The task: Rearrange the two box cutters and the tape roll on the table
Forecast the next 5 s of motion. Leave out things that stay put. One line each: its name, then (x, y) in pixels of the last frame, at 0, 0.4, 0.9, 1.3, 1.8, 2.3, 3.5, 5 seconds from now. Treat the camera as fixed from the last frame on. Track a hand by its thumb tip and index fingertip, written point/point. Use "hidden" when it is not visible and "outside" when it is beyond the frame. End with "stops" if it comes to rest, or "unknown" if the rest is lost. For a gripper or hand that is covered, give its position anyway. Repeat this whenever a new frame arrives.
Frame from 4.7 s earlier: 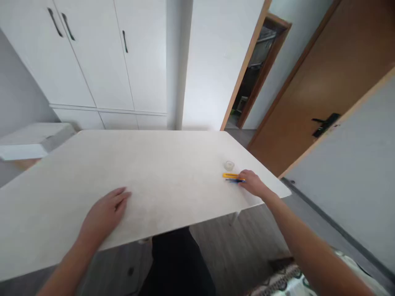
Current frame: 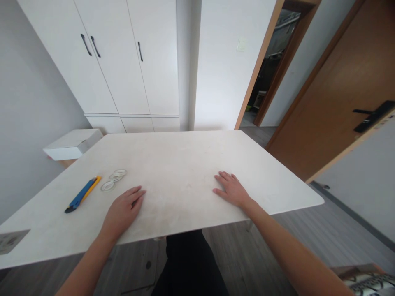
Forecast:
right hand: (214, 190)/(215, 176) (209, 191)/(211, 177) (209, 192)/(208, 179) (209, 192)/(208, 179) unknown

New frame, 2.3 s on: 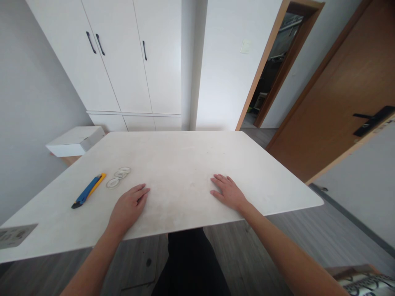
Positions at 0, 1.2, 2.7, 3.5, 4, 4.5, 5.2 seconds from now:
bunch of clear tape rolls: (118, 177) (118, 177) (116, 178) (108, 184) stops
right hand: (212, 191)/(211, 179) (212, 191)/(211, 179) (123, 178)/(114, 174) (113, 186)/(102, 185) (114, 186)/(104, 186) (114, 187)/(104, 185) (115, 185)/(108, 183)

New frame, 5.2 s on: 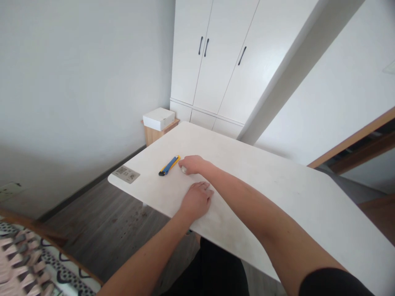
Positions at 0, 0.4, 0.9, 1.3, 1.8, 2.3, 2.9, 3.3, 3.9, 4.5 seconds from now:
bunch of clear tape rolls: (184, 169) (241, 192) (252, 204) (251, 205) (246, 205) (247, 206) (252, 205) (248, 207) (311, 222) (310, 221)
right hand: (188, 172)/(182, 167) (244, 196)/(236, 189) (261, 219)/(249, 192) (272, 215)/(260, 192) (251, 212)/(241, 201) (251, 212)/(241, 201) (258, 214)/(243, 192) (250, 215)/(240, 201) (312, 231)/(300, 214) (312, 229)/(306, 213)

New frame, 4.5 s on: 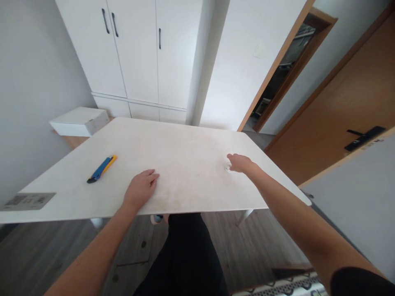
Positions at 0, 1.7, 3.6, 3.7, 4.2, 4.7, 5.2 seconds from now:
yellow box cutter: (109, 165) (100, 159) (233, 178) stops
blue box cutter: (101, 169) (101, 169) (120, 158) (124, 153) (230, 183) (236, 186) (240, 185)
right hand: (231, 169)/(228, 161) (100, 170)/(106, 166) (117, 158)/(121, 159) (125, 154)/(126, 156) (233, 186)/(231, 183) (236, 187)/(232, 180) (184, 181)/(187, 170)

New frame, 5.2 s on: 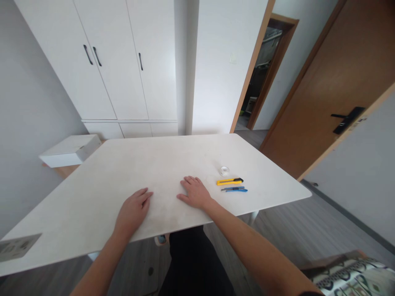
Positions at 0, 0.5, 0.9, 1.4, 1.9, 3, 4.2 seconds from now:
right hand: (177, 195)/(180, 182) (177, 196)/(180, 183) (178, 196)/(180, 183) (177, 196)/(180, 183) (177, 196)/(180, 183) (178, 195)/(180, 183) (235, 185)/(229, 181)

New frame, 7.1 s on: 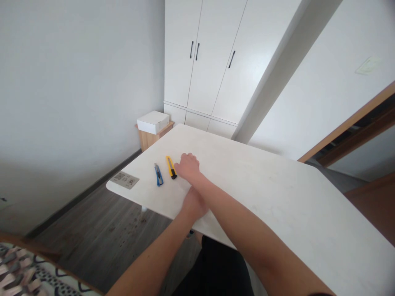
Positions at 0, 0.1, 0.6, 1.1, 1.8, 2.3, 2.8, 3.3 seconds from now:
right hand: (179, 164)/(182, 160) (195, 168)/(197, 165) (276, 222)/(275, 209) (275, 228)/(275, 212) unknown

